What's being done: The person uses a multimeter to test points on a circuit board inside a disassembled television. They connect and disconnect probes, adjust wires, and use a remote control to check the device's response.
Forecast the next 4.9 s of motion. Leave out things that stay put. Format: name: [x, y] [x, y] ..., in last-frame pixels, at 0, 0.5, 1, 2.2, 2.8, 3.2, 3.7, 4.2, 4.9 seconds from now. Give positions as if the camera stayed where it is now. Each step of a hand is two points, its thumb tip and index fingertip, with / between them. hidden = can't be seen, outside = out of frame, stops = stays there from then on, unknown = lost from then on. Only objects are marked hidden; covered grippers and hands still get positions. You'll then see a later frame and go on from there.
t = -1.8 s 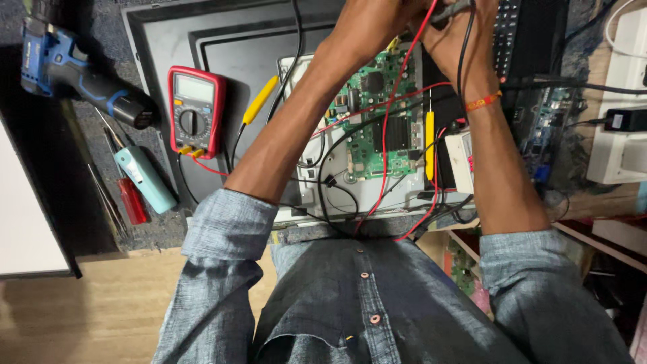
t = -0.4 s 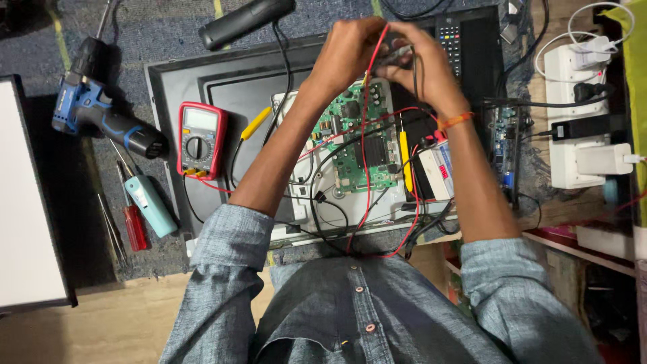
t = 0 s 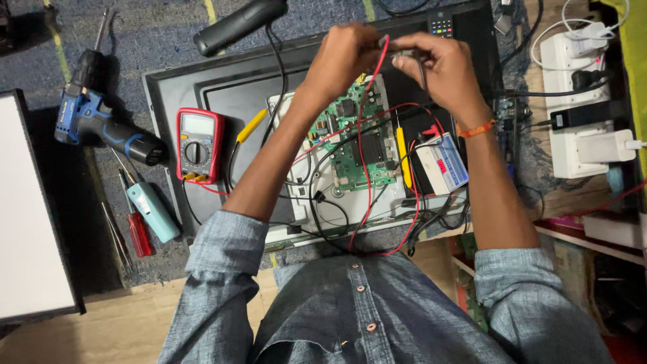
red multimeter: [199, 146] [199, 146] [199, 146] [199, 146] [199, 146] [199, 146] [188, 149] [163, 257] [196, 200]
pair of grey test probes: [398, 51] [368, 98] [349, 105] stops
left hand: [374, 52]/[373, 46] [353, 99]/[362, 82] [318, 102]/[324, 89] [153, 199]/[141, 190] [153, 143]/[144, 136] [167, 136]/[143, 126] [211, 156]/[166, 134] [180, 246]/[149, 243] [215, 195]/[182, 178]
right hand: [395, 65]/[398, 47] [383, 116]/[376, 100] [380, 133]/[366, 121] [468, 176]/[461, 165] [361, 257]/[355, 248] [377, 237]/[370, 227] [373, 234]/[366, 225] [366, 226]/[359, 218] [471, 139]/[476, 128]

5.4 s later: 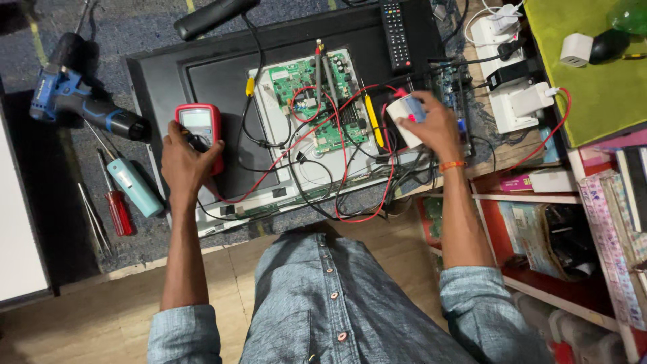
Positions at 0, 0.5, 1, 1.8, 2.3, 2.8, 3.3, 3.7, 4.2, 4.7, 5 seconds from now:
red multimeter: [199, 136] [205, 134] [199, 123] stops
yellow probe with red lead: [374, 120] [374, 120] [374, 120] [374, 120] [358, 91] [372, 23] [365, 56] [349, 80] [369, 100] [375, 104] [411, 73]
white and blue tester box: [408, 118] [422, 114] [402, 105] stops
left hand: [223, 144]/[178, 124] [225, 141]/[177, 111] [256, 215]/[254, 212] [329, 185]/[323, 183] [339, 176]/[333, 173] [365, 129]/[359, 125] [299, 139]/[291, 117] [312, 133]/[311, 123] [309, 162]/[307, 155] [296, 183]/[290, 179] [268, 191]/[256, 187]
right hand: [399, 122]/[416, 93] [412, 115]/[432, 94] [392, 133]/[395, 127] [370, 74]/[369, 71] [363, 32]/[364, 34] [362, 34]/[366, 18] [379, 57]/[380, 43] [368, 72]/[373, 60] [387, 101]/[395, 92] [367, 103]/[380, 92] [417, 65]/[423, 61]

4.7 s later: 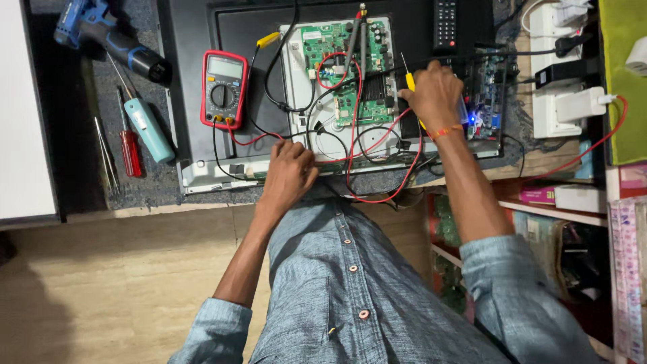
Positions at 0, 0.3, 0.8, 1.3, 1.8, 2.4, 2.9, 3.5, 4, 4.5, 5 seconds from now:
yellow probe with red lead: [416, 98] [468, 72] [521, 103] [396, 138] [361, 151] [328, 157] [227, 158] [119, 270] hidden hidden hidden
yellow probe with black lead: [268, 39] [268, 39] [268, 39] [268, 39] [268, 39] [268, 39] [268, 39] [268, 39] [268, 39] [244, 143] [243, 296]
left hand: [314, 168]/[308, 163] [285, 173]/[272, 167] [248, 168]/[244, 157] [332, 168]/[332, 156] [323, 156]/[326, 135] [304, 169]/[299, 162] [194, 168]/[206, 168] [128, 278]/[149, 270] [208, 242]/[214, 235] [169, 210]/[164, 215] [266, 114]/[219, 67]
right hand: [404, 93]/[421, 82] [473, 61]/[480, 57] [554, 96]/[551, 98] [413, 133]/[412, 133] [377, 153]/[379, 146] [395, 142]/[380, 147] [398, 142]/[392, 143] [305, 150]/[305, 142] [250, 55]/[247, 33] [294, 163]/[281, 147] [280, 310]/[263, 305]

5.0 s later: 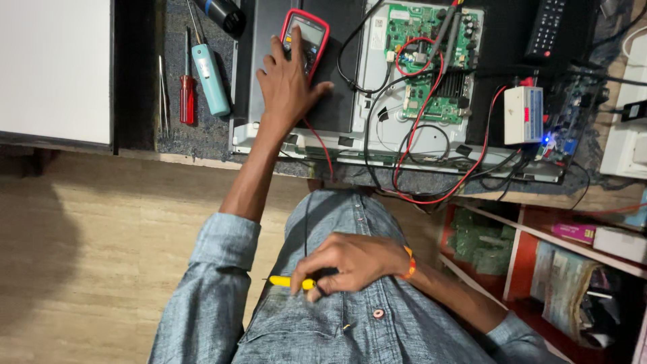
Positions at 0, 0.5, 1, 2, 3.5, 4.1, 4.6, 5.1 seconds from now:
red multimeter: [301, 49] [248, 110] [223, 229] [308, 253] [319, 296] [323, 269] [335, 244] [314, 225]
yellow probe with red lead: hidden hidden hidden hidden hidden [356, 324] [314, 242] [241, 267]
yellow probe with black lead: [293, 282] [356, 232] [372, 249] hidden hidden [386, 209] [373, 202] [375, 189]
left hand: [325, 87]/[290, 26] [267, 142]/[231, 80] [231, 241]/[230, 193] [351, 264]/[290, 201] [333, 278]/[315, 254] [294, 239]/[297, 222] [284, 246]/[322, 226] [271, 206]/[285, 192]
right hand: [313, 297]/[297, 288] [358, 257]/[354, 243] [368, 265]/[363, 252] [361, 277]/[379, 219] [355, 257]/[366, 255] [355, 268]/[355, 261] [372, 232]/[365, 187] [331, 234]/[338, 170]

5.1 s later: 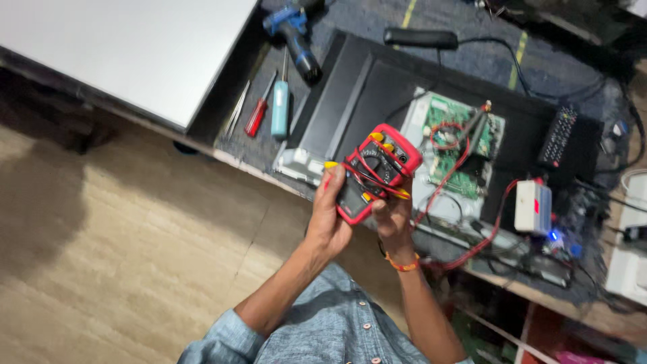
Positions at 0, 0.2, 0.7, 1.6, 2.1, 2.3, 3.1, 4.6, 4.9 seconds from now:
red multimeter: [376, 174] [361, 81] outside outside stops
yellow probe with red lead: [335, 166] [306, 76] outside outside stops
yellow probe with black lead: [402, 194] [388, 99] hidden hidden hidden hidden hidden hidden hidden
black remote control: [558, 136] [558, 136] [558, 136] [558, 136] [524, 115] [524, 103] [472, 302] [541, 275] [541, 275]
left hand: [335, 166]/[344, 163] [334, 80]/[334, 80] outside [293, 125]/[293, 124] [322, 167]/[323, 165] [347, 159]/[352, 160] [378, 248]/[376, 257] [316, 244]/[317, 247] [249, 140]/[244, 139]
right hand: [374, 200]/[387, 161] [370, 147]/[386, 124] [343, 151]/[341, 144] [468, 194]/[473, 190] [501, 120]/[524, 121] [490, 147]/[501, 132] [477, 325]/[493, 311] [495, 277]/[508, 276] [493, 266]/[507, 267]

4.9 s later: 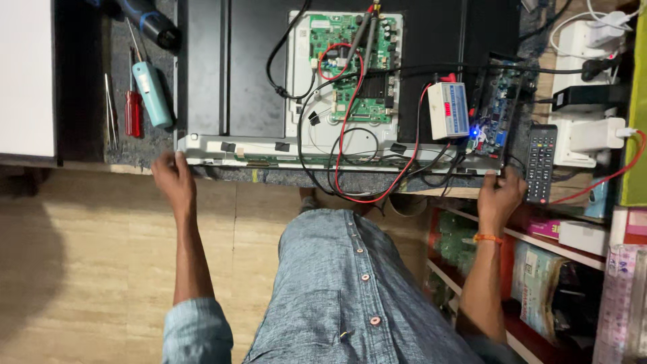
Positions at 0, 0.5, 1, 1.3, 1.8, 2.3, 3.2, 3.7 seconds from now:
blue cordless drill: [147, 18] [147, 18] [147, 18] [95, 17] [119, 4] stops
opened television with circuit board: [344, 73] [344, 73] [344, 73] [344, 73] [344, 73] [344, 73] [348, 88] [348, 97]
teal soldering iron: [152, 94] [152, 94] [152, 94] [152, 94] [151, 93] [146, 109] stops
left hand: [182, 152]/[179, 153] [177, 149]/[176, 153] [170, 130]/[166, 140] [182, 72]/[179, 46] [181, 102]/[179, 79] [197, 142]/[192, 146] [201, 175]/[213, 162] [288, 177]/[317, 172]
right hand: [491, 173]/[506, 168] [490, 166]/[503, 165] [498, 159]/[500, 160] [492, 159]/[499, 157] [499, 154]/[507, 150] [507, 163]/[517, 165] [537, 174]/[534, 169] [579, 182]/[597, 177]

